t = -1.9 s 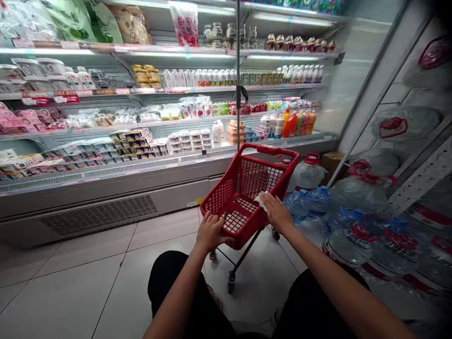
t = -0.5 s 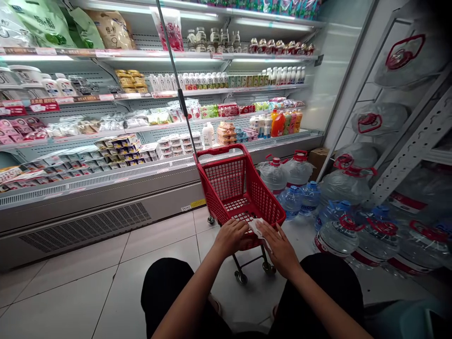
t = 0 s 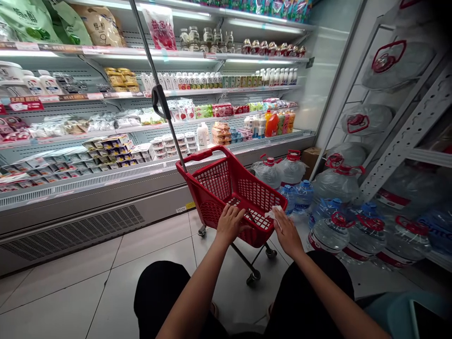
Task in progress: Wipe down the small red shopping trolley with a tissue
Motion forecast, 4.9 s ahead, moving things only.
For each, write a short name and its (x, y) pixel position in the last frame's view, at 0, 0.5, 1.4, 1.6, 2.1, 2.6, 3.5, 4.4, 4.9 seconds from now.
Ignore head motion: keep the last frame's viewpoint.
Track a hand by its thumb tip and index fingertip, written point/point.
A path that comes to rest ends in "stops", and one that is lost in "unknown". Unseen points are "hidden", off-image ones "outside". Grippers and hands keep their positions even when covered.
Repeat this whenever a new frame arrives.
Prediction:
small red shopping trolley: (232, 195) (223, 201) (224, 207) (225, 205) (233, 201) (232, 204) (230, 202) (232, 202) (234, 199)
white tissue: (273, 214) (266, 226) (233, 213) (253, 208) (254, 205) (255, 202) (243, 207) (240, 213) (283, 216)
left hand: (251, 228)/(246, 210) (258, 229)/(256, 211) (222, 215)/(224, 207) (206, 211)/(209, 203) (228, 215)/(227, 198) (226, 216)/(229, 202) (224, 219)/(224, 202) (237, 221)/(236, 203) (230, 215)/(230, 197)
right hand: (275, 222)/(273, 207) (269, 233)/(266, 215) (238, 222)/(231, 205) (254, 216)/(252, 200) (209, 220)/(206, 201) (256, 213)/(252, 198) (245, 215)/(240, 202) (245, 220)/(239, 204) (284, 224)/(280, 208)

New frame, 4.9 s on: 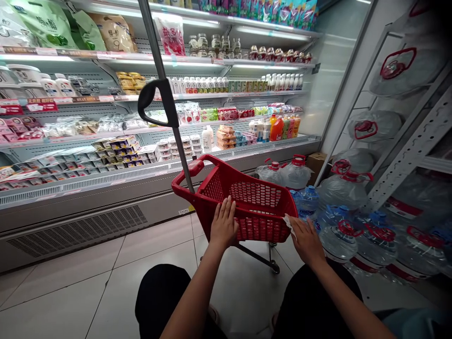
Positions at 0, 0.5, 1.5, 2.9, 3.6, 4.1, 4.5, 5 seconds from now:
small red shopping trolley: (239, 202) (240, 203) (242, 203) (246, 201) (249, 206) (251, 212) (248, 212) (246, 208)
white tissue: (289, 221) (258, 239) (250, 252) (236, 226) (261, 221) (292, 210) (305, 200) (275, 209)
left hand: (234, 219)/(236, 200) (246, 227)/(243, 210) (249, 238)/(244, 220) (239, 235)/(227, 214) (260, 229)/(254, 211) (258, 234)/(252, 213) (255, 236)/(250, 214) (262, 237)/(256, 215)
right hand: (291, 230)/(286, 213) (269, 257)/(256, 235) (266, 264)/(245, 248) (242, 233)/(230, 225) (268, 227)/(252, 215) (301, 221)/(285, 203) (325, 214)/(302, 195) (290, 221)/(271, 209)

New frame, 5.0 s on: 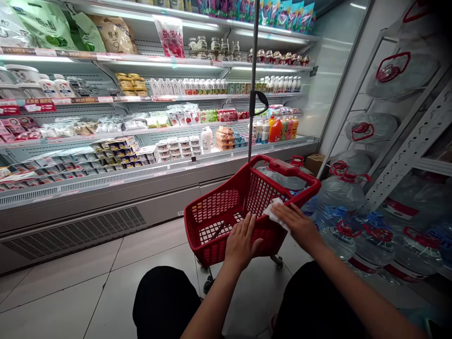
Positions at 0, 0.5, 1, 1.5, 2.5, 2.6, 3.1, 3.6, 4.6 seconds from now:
small red shopping trolley: (246, 209) (247, 208) (249, 206) (241, 205) (236, 206) (236, 205) (238, 204) (249, 204) (249, 209)
white tissue: (275, 210) (264, 215) (294, 192) (261, 210) (249, 221) (254, 212) (253, 242) (274, 237) (292, 236)
left hand: (261, 239)/(255, 217) (261, 237)/(254, 215) (258, 236)/(252, 215) (242, 237)/(239, 221) (230, 254)/(232, 231) (221, 248)/(222, 227) (229, 240)/(226, 233) (251, 253)/(250, 231) (246, 228)/(246, 210)
right hand: (289, 222)/(270, 210) (277, 227)/(261, 211) (306, 210)/(292, 190) (270, 215)/(255, 202) (265, 235)/(245, 221) (265, 223)/(249, 210) (272, 259)/(252, 238) (291, 262)/(273, 237) (301, 256)/(292, 229)

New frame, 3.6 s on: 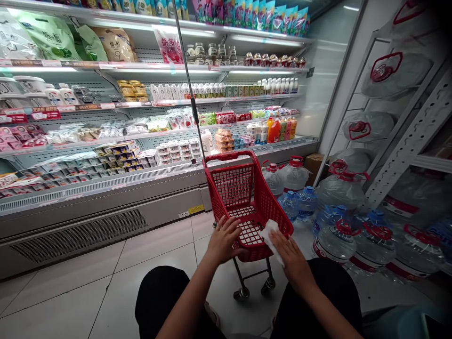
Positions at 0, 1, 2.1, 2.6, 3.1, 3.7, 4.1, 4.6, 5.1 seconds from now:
small red shopping trolley: (246, 204) (247, 209) (256, 206) (256, 205) (256, 205) (259, 206) (254, 210) (247, 209) (246, 204)
white tissue: (270, 235) (288, 235) (247, 207) (263, 215) (274, 219) (256, 216) (291, 223) (265, 224) (264, 223)
left hand: (249, 252)/(247, 231) (244, 228)/(243, 210) (247, 221)/(246, 202) (249, 221)/(247, 201) (244, 218)/(244, 203) (249, 221)/(248, 201) (239, 219)/(236, 203) (235, 219)/(237, 203) (251, 230)/(252, 212)
right hand: (288, 260)/(270, 235) (297, 254)/(288, 228) (232, 224)/(228, 206) (262, 224)/(255, 207) (277, 231)/(270, 211) (257, 228)/(249, 210) (287, 232)/(283, 212) (273, 237)/(260, 216) (267, 234)/(258, 214)

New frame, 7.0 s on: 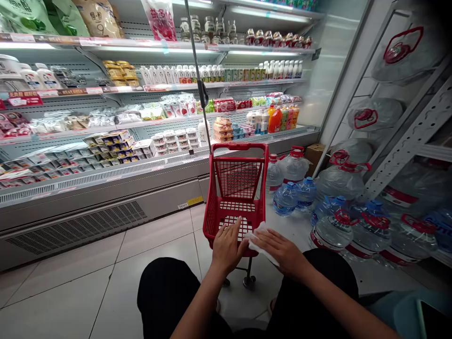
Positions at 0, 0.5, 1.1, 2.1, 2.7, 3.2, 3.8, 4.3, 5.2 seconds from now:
small red shopping trolley: (237, 198) (232, 197) (234, 200) (249, 200) (246, 198) (245, 198) (247, 199) (247, 199) (236, 197)
white tissue: (260, 239) (246, 218) (267, 191) (269, 202) (295, 186) (288, 190) (290, 200) (293, 191) (272, 182)
left hand: (247, 238)/(242, 218) (235, 236)/(226, 216) (215, 233)/(221, 218) (241, 224)/(242, 207) (248, 227)/(247, 209) (245, 227)/(244, 209) (263, 236)/(255, 212) (265, 240)/(258, 212) (237, 243)/(236, 227)
right hand: (269, 253)/(250, 239) (250, 231)/(240, 216) (269, 203)/(260, 189) (272, 216)/(264, 199) (290, 203)/(288, 185) (286, 208)/(286, 191) (279, 209)/(282, 196) (283, 200)/(292, 186) (265, 189)/(272, 178)

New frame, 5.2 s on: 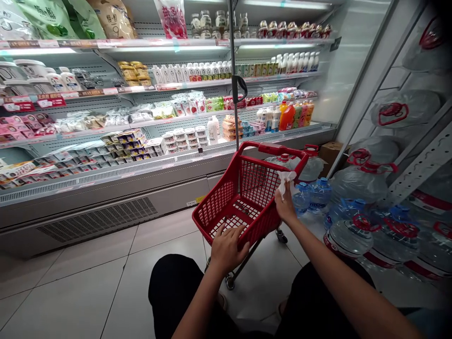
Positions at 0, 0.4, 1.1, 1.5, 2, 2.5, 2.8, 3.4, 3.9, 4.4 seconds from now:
white tissue: (285, 182) (257, 210) (246, 222) (252, 219) (258, 224) (267, 236) (265, 235) (253, 236) (263, 229) (259, 249)
left hand: (247, 243)/(247, 227) (253, 243)/(255, 229) (243, 241)/(242, 235) (249, 242)/(244, 227) (245, 229)/(246, 217) (244, 248)/(245, 259) (260, 251)/(252, 232) (239, 219)/(239, 230) (251, 241)/(252, 222) (241, 234)/(249, 244)
right hand: (277, 189)/(285, 177) (255, 228)/(257, 210) (250, 236)/(240, 221) (267, 228)/(254, 214) (268, 217)/(260, 218) (282, 207)/(266, 210) (273, 208)/(258, 213) (263, 242)/(247, 233) (270, 228)/(261, 223) (262, 240)/(251, 240)

